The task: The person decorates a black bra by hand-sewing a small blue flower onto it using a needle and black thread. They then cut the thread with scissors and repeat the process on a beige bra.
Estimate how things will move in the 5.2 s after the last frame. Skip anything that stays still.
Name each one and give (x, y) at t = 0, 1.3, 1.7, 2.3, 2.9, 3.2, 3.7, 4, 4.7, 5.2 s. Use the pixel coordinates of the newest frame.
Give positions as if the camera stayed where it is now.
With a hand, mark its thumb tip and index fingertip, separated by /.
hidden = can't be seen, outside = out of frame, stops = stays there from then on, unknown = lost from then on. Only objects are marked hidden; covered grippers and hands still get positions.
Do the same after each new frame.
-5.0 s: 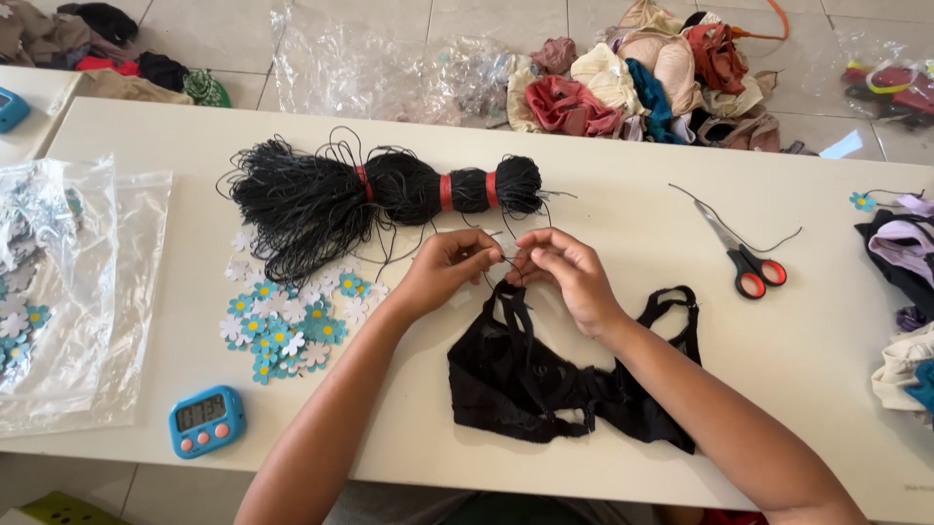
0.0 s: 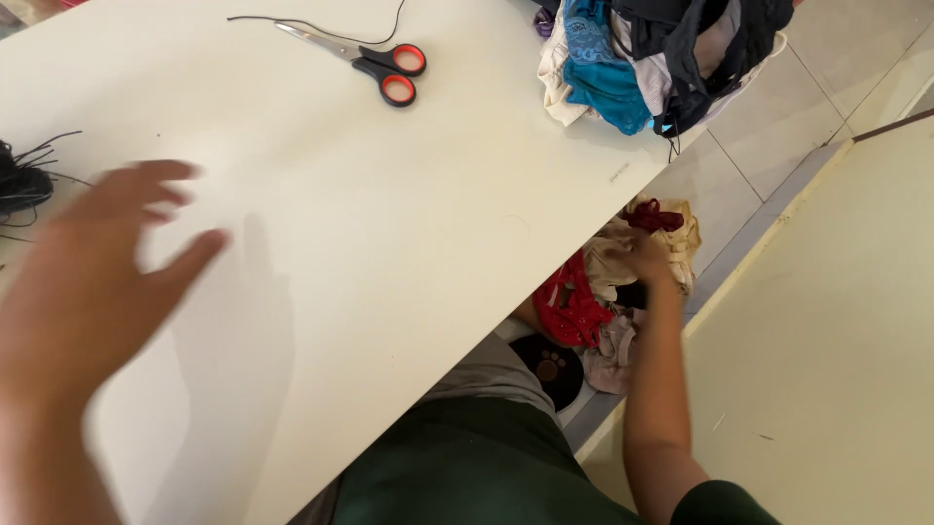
beige bra: (613, 262) hidden (348, 226) (284, 336) (303, 337) (287, 354) (291, 349) (298, 338) (291, 339) (265, 357)
short piece of black thread: (333, 35) (333, 35) (333, 35) (333, 35) (333, 35) (333, 35) (333, 35) (377, 43) (267, 19) (198, 203)
left hand: (217, 237)/(195, 180) (431, 380)/(450, 319) outside outside (277, 451)/(222, 381) (273, 465)/(217, 394) (72, 339)/(8, 354) (172, 269)/(144, 260) (153, 284)/(127, 297) (100, 321)/(72, 321)

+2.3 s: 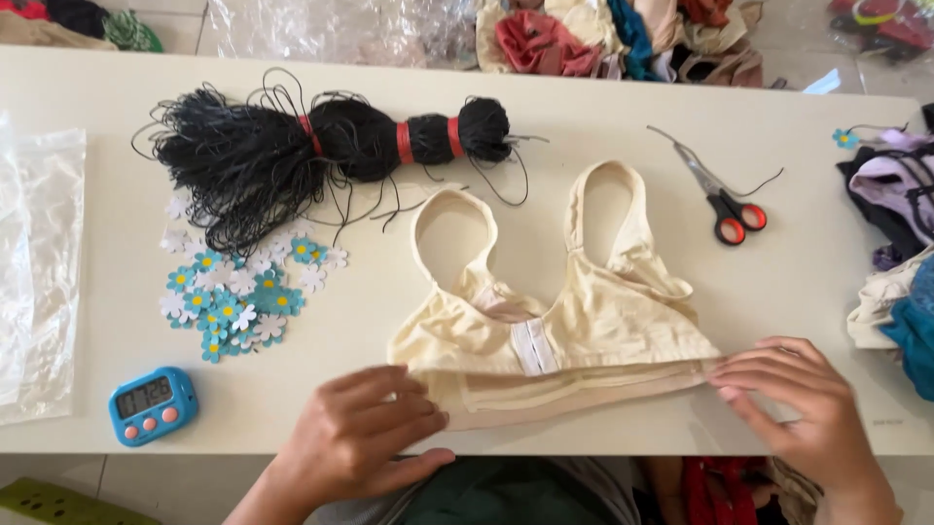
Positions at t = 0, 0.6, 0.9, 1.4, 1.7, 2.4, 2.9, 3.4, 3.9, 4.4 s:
beige bra: (552, 332) (549, 343) (543, 346) (549, 344) (553, 341) (550, 338) (532, 336) stops
short piece of black thread: (715, 178) (715, 178) (715, 178) (715, 178) (738, 195) (689, 143) (576, 219) (566, 232) (557, 183) (551, 194)
small blue flower with white back: hidden hidden hidden hidden hidden hidden hidden hidden (441, 169) (485, 191)
left hand: (456, 451)/(440, 425) (509, 402)/(523, 331) (508, 409)/(515, 336) (453, 242)/(418, 226) (513, 241)/(499, 225) (508, 244)/(488, 240) (483, 244)/(469, 234) (271, 255)/(298, 249) (440, 180)/(440, 158) (494, 203)/(481, 176)
right hand: (720, 399)/(711, 385) (610, 376)/(597, 312) (637, 364)/(627, 329) (715, 153)/(705, 148) (667, 129)/(669, 130) (671, 130)/(665, 132) (494, 241)/(493, 214) (492, 250)/(492, 236) (501, 183)/(500, 187) (501, 201)/(497, 195)

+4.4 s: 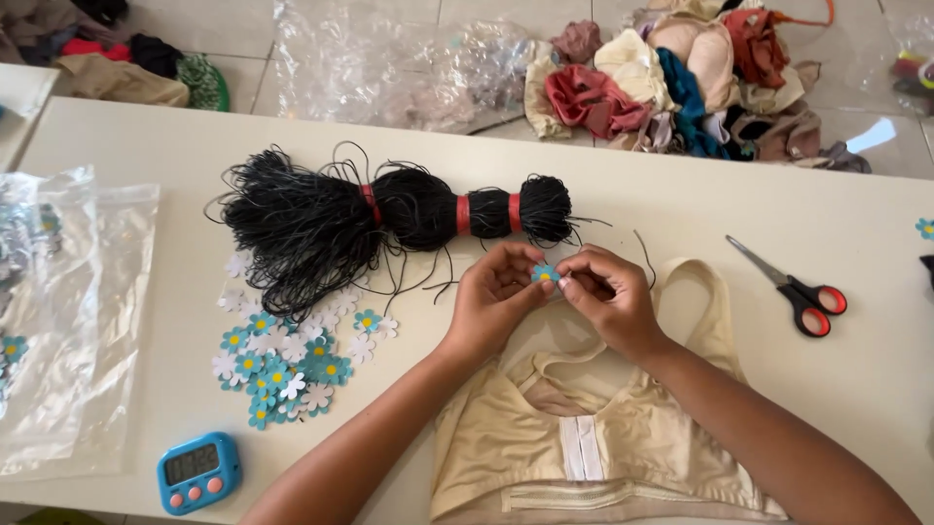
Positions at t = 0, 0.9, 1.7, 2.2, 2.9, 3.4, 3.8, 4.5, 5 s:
short piece of black thread: (613, 280) (591, 276) (592, 282) (588, 271) (595, 279) (605, 270) stops
left hand: (553, 286)/(540, 255) (553, 287)/(552, 277) (548, 291)/(544, 282) (534, 278)/(540, 267) (542, 273)/(538, 258) (545, 285)/(537, 275) (544, 285)/(536, 281) (541, 279)/(543, 265) (540, 282)/(548, 269)
right hand: (560, 284)/(557, 279) (566, 277)/(569, 284) (553, 278)/(548, 278) (582, 249)/(580, 259) (569, 260)/(559, 262) (556, 282)/(559, 293) (556, 279)/(560, 293) stops

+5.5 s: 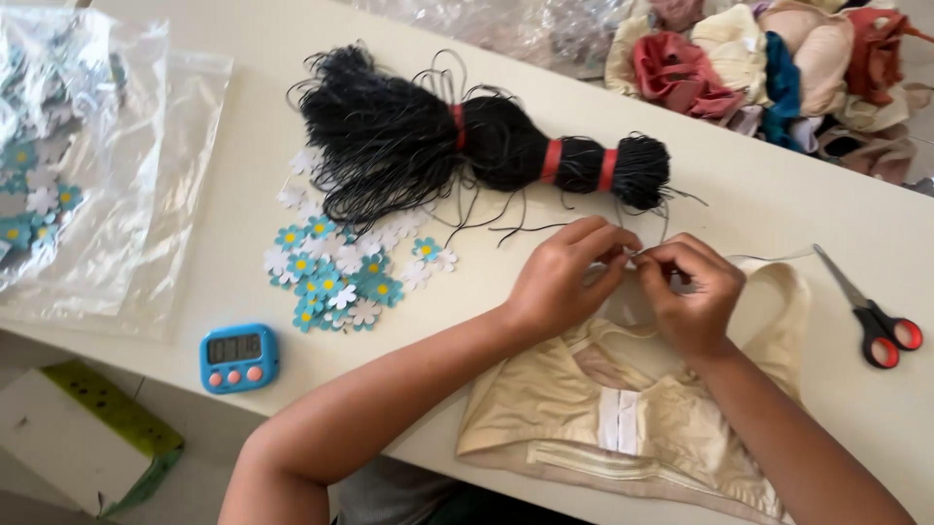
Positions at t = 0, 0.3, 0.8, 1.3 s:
short piece of black thread: (722, 260) (700, 261) (700, 262) (720, 268)
right hand: (641, 251)/(640, 268) (640, 248)/(635, 262) (642, 239)/(639, 247) (652, 243)/(643, 239)

